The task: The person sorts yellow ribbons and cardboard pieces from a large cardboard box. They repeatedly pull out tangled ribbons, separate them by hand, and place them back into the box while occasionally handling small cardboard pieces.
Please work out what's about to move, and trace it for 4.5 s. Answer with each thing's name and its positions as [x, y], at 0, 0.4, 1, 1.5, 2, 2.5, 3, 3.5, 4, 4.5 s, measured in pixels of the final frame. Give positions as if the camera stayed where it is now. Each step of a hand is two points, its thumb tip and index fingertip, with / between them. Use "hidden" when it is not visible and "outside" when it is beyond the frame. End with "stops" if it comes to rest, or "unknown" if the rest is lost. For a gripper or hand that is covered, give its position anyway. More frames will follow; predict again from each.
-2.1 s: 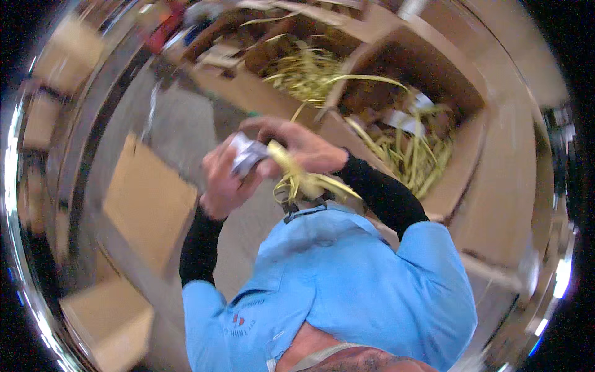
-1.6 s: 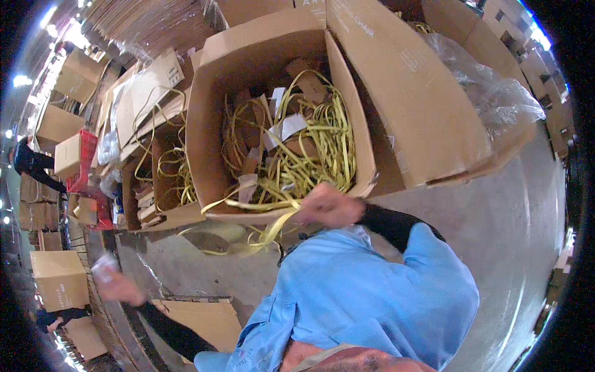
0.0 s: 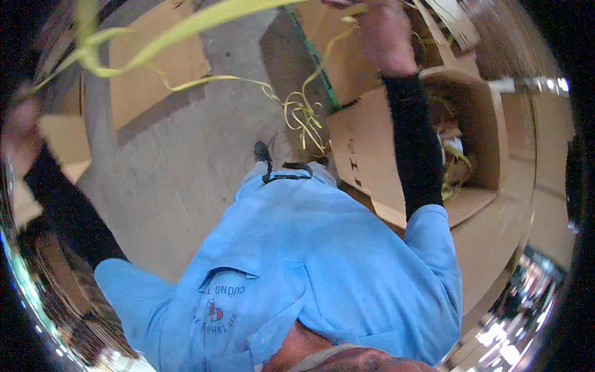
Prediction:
yellow plastic ribbon: [205, 28] [157, 117] [197, 108] [156, 120] [152, 103] [168, 143] [116, 143] [144, 89] [187, 62] [185, 90]
right hand: [361, 0]/outside [87, 62]/[82, 79] unknown

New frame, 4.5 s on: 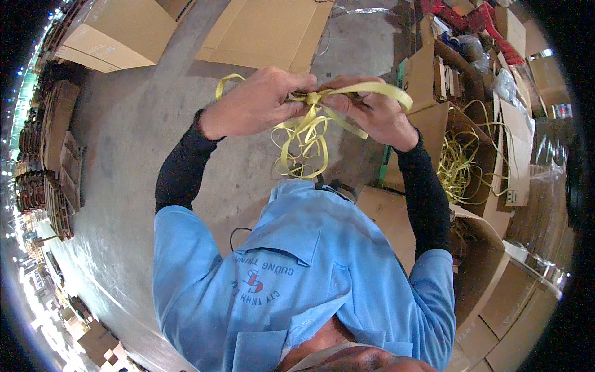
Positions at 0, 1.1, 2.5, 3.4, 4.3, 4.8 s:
yellow plastic ribbon: [311, 107] [329, 125] [329, 164] [331, 177] stops
left hand: [301, 112]/[310, 95] [315, 138]/[321, 117] [327, 184]/[327, 178] [327, 200]/[329, 189] [321, 200]/[318, 198] [317, 197]/[318, 192]
right hand: [331, 101]/[328, 80] [334, 142]/[330, 127] [344, 192]/[341, 184] [342, 208]/[340, 203] [328, 207]/[328, 201] [330, 207]/[331, 202]

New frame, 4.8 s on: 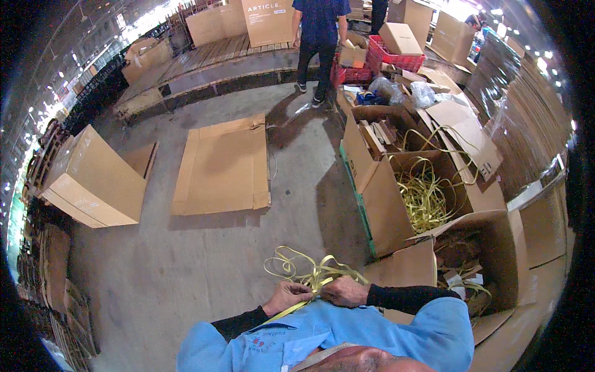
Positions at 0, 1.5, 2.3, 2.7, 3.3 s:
yellow plastic ribbon: [314, 276] [320, 275] [320, 273] [324, 267] [323, 256]
left hand: [312, 295]/[311, 292] [315, 294]/[315, 293] [314, 285]/[314, 283] [319, 279]/[317, 277] [328, 266]/[317, 259]
right hand: [326, 298]/[326, 294] [325, 299]/[327, 296] [329, 288]/[331, 287] [330, 280]/[334, 280] [328, 246]/[318, 253]

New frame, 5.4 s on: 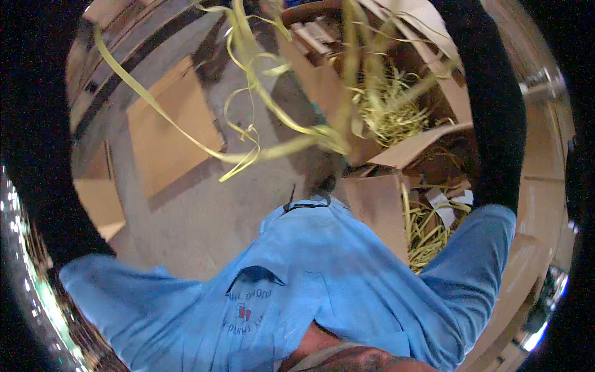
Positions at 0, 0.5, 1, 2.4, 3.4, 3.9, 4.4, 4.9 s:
yellow plastic ribbon: [297, 116] [476, 52] [498, 66] [388, 102] [393, 90] hidden hidden hidden
yellow plastic ribbon: hidden hidden hidden hidden hidden hidden [417, 235] [442, 205]
left hand: outside outside [361, 117]/[370, 110] [350, 105]/[354, 103] [371, 90]/[367, 92] [341, 104]/[340, 93] [335, 103]/[330, 99] [318, 115]/[316, 111]

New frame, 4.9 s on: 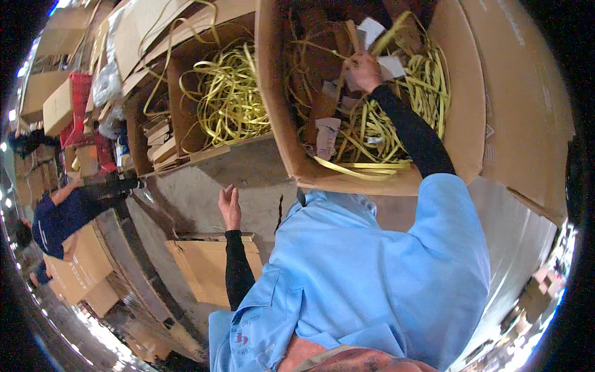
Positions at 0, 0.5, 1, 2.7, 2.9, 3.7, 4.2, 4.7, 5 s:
yellow plastic ribbon: [372, 70] [368, 170] [393, 75] [451, 198] [404, 97] [518, 138] [491, 176] [243, 251] [188, 291]
long white paper label: [381, 71] [381, 71] [381, 71] [381, 71] [381, 71] [365, 57] [329, 30] [114, 221] [139, 271]
left hand: [234, 189]/[231, 185] [216, 188]/[208, 174] [234, 218]/[231, 206] [412, 105]/[340, 35] [317, 93]/[292, 65] [470, 169]/[477, 89] unknown

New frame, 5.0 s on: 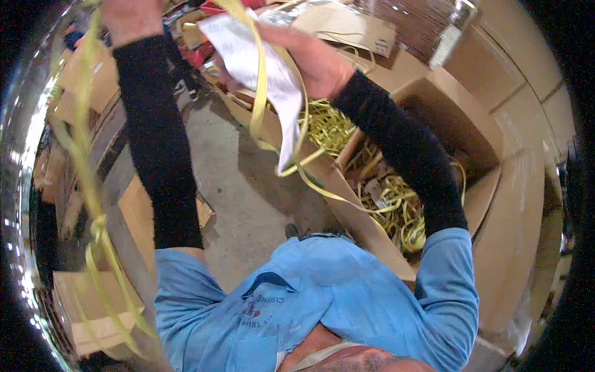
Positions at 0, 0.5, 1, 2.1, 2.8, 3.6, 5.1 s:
yellow plastic ribbon: [260, 116] [195, 177] [235, 172] [195, 196] [263, 251] [215, 289] [176, 286]
long white paper label: [260, 74] [260, 110] [325, 76] hidden hidden hidden hidden
left hand: outside [92, 141]/[105, 149] [156, 162]/[167, 156] [51, 193]/[58, 199] [96, 281]/[95, 292] [153, 293]/[151, 288] [170, 288]/[160, 284]
right hand: [249, 24]/[221, 44] [261, 69]/[249, 81] [335, 70]/[316, 66] [496, 207]/[524, 189] [418, 169]/[411, 151] [254, 130]/[230, 124] [216, 282]/[198, 263]

